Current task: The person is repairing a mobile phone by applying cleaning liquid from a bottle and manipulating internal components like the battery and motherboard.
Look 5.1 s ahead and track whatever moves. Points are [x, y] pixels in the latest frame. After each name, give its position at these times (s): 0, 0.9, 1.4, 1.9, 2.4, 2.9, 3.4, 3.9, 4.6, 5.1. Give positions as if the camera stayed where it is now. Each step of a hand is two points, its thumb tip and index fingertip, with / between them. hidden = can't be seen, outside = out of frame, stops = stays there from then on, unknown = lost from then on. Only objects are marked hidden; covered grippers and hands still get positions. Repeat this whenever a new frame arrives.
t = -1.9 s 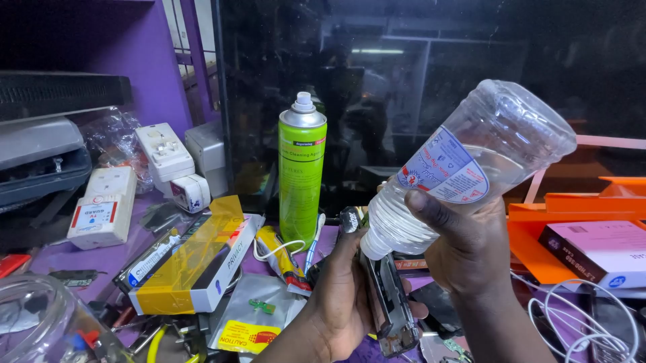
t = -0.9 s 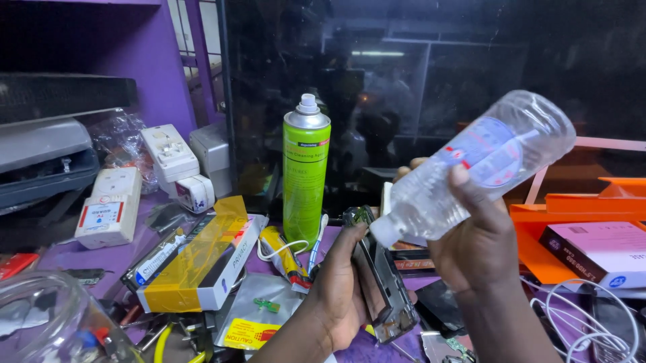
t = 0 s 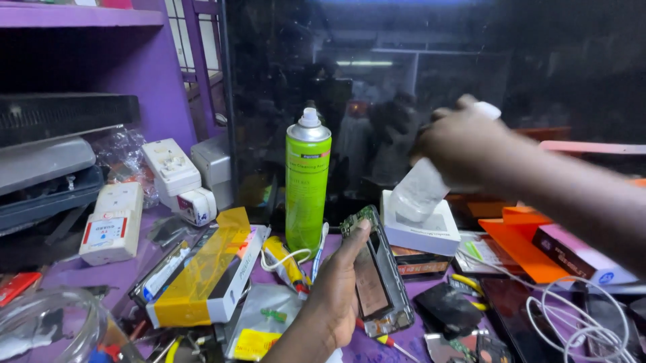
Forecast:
opened phone with exposed battery and motherboard: [376, 272] [358, 258] [365, 259] [362, 259] [364, 261] [365, 264] [367, 265] [372, 268] stops
gray metal plate with white label: hidden hidden hidden hidden [470, 353] [471, 335] [486, 329] [481, 308] [498, 317] [483, 315]
left hand: [365, 222]/[392, 232] [368, 236]/[349, 236] [374, 239]/[360, 234] [373, 239]/[359, 235] [376, 241]/[363, 235] [378, 244]/[365, 238] [382, 245]/[369, 239] [386, 250]/[374, 238] [386, 250]/[373, 243] [396, 254]/[378, 240]
right hand: [444, 153]/[408, 161] [441, 249]/[439, 252] outside/[424, 349] outside/[426, 351] [444, 342]/[439, 331] [460, 298]/[461, 316] [484, 290]/[459, 274] [455, 296]/[461, 299] [489, 299]/[461, 280] [478, 289]/[463, 295]

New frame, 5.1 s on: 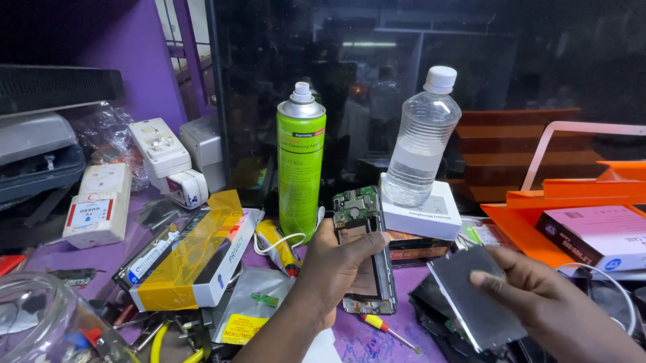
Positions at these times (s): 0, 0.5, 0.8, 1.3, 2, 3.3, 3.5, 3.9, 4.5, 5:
gray metal plate with white label: [476, 298] [446, 262] [454, 272] [444, 280] [423, 264] [395, 256] [394, 253] [397, 253] [394, 258] [386, 251]
left hand: [386, 235]/[369, 221] [380, 226]/[368, 215] [377, 226]/[367, 216] [379, 231]/[365, 217] [372, 222]/[361, 206] [387, 258]/[366, 218] [383, 256]/[364, 221] [389, 259]/[366, 225] [394, 251]/[361, 224] [382, 244]/[362, 224]
right hand: [471, 272]/[457, 278] [452, 229]/[427, 201] [484, 226]/[448, 225] [433, 259]/[427, 267] [416, 235]/[397, 226] [392, 261]/[409, 288] [387, 266]/[400, 288] [390, 266]/[397, 284] [393, 276]/[394, 292] [391, 264]/[394, 285]

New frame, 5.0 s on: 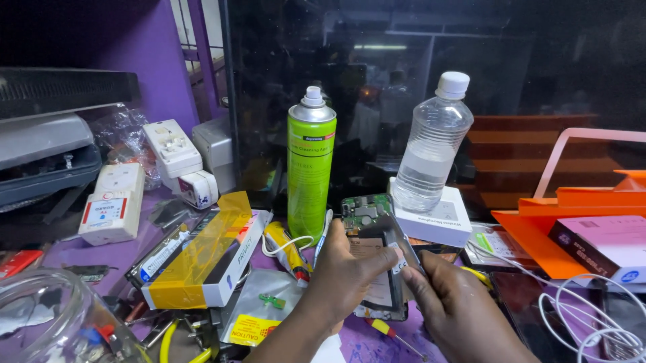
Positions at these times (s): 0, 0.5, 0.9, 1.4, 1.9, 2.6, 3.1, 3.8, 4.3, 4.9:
opened phone with exposed battery and motherboard: [373, 258] [382, 244] [387, 246] [386, 250] [383, 251] [379, 254] [377, 254] [382, 252] [379, 259] [359, 245]
gray metal plate with white label: [400, 256] [407, 246] [413, 251] [413, 255] [411, 254] [407, 255] [407, 250] [411, 251] [404, 254] [438, 251]
left hand: [398, 249]/[377, 228] [412, 264]/[379, 224] [411, 271]/[376, 211] [415, 268]/[384, 233] [414, 270]/[380, 230] [407, 261]/[383, 230] [407, 260]/[379, 232] [408, 263]/[379, 237] [401, 263]/[381, 235] [382, 239]/[355, 228]
right hand: [405, 270]/[408, 291] [407, 272]/[410, 280] [402, 284]/[399, 291] [408, 287]/[411, 296] [406, 281]/[421, 298] [401, 287]/[407, 292] [401, 283]/[404, 288] [400, 284]/[405, 289] [400, 290]/[415, 293] [444, 264]/[431, 259]

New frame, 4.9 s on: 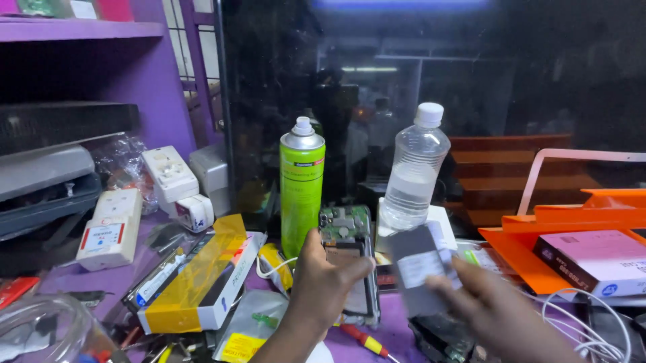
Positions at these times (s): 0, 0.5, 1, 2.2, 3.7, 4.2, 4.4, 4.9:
opened phone with exposed battery and motherboard: [348, 265] [347, 264] [347, 264] [360, 276] [398, 293] [396, 297] [405, 312] [397, 304]
gray metal plate with white label: [423, 269] [455, 230] [452, 237] stops
thin black plastic sheet: [432, 330] [432, 330] [432, 330] [432, 330] [479, 307] [433, 307] [441, 335] [432, 330]
left hand: [369, 259]/[344, 249] [372, 254]/[343, 233] [371, 257]/[347, 240] [382, 269]/[365, 240] [406, 312]/[417, 243] [419, 309]/[405, 258] [410, 297]/[425, 262] [382, 251]/[415, 252]
right hand: [431, 281]/[420, 277] [452, 242]/[456, 237] [463, 231]/[461, 269] [469, 301]/[453, 287] [476, 311]/[469, 282] [427, 317]/[415, 280] [431, 303]/[416, 286] [426, 289]/[425, 284]

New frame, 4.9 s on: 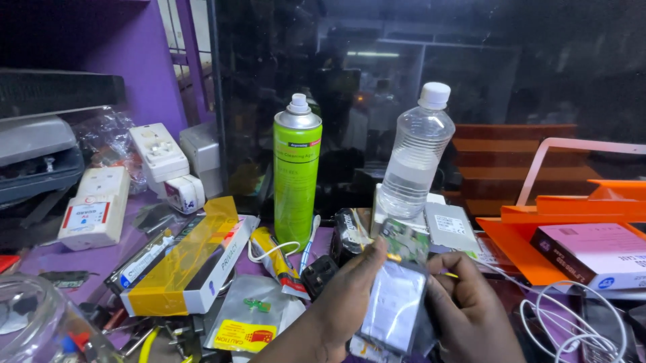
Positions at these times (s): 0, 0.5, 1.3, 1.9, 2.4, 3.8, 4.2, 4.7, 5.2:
opened phone with exposed battery and motherboard: [394, 291] [366, 271] [364, 267] [363, 263] [366, 263] [367, 274] [373, 279] [390, 303] [387, 303]
thin black plastic sheet: [428, 318] [403, 332] [390, 339] [385, 337] [388, 334] [391, 340] [407, 336] [430, 334] [427, 333]
left hand: [381, 236]/[414, 238] [335, 222]/[385, 238] [327, 221]/[373, 216] [329, 229]/[336, 217] [325, 229]/[336, 221] [332, 216]/[397, 250] [339, 223]/[349, 218] [369, 239]/[380, 244] [369, 239]/[377, 244]
right hand: [423, 277]/[423, 272] [410, 302]/[401, 281] [394, 331]/[398, 307] [375, 334]/[346, 328] [380, 320]/[386, 344] [395, 326]/[391, 325] [406, 316]/[389, 302] [414, 301]/[403, 295] [408, 308]/[391, 296]

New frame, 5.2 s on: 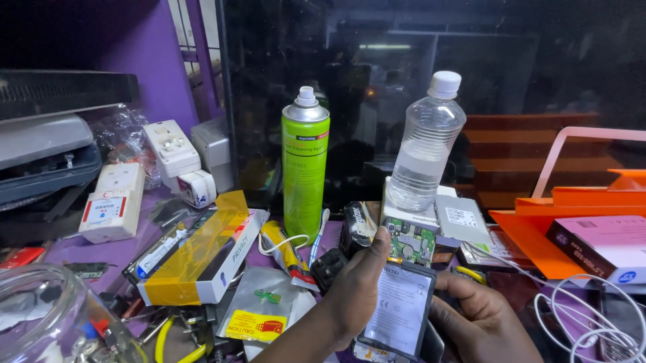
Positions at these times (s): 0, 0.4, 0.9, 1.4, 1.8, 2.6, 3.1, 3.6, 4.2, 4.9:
opened phone with exposed battery and motherboard: [400, 292] [406, 287] [410, 288] [390, 255] [392, 264] [399, 266] [407, 267] [404, 270] [387, 281] [398, 290]
thin black plastic sheet: [440, 323] [452, 305] [454, 303] [453, 272] [488, 288] [462, 293] [467, 285] [466, 283] hidden hidden
left hand: [381, 228]/[389, 235] [434, 272]/[386, 251] [434, 325]/[385, 244] [403, 284]/[363, 215] [390, 264]/[409, 207] [395, 270]/[416, 206] [405, 266]/[432, 224] [397, 271]/[412, 227] [394, 261]/[396, 243] [408, 276]/[410, 236]
right hand: [420, 298]/[404, 286] [442, 280]/[448, 269] [450, 285]/[436, 275] [467, 282]/[487, 237] [495, 266]/[475, 254] [453, 294]/[431, 238] [445, 296]/[463, 272] [448, 299]/[455, 276] [440, 309]/[421, 301] [405, 329]/[394, 328]

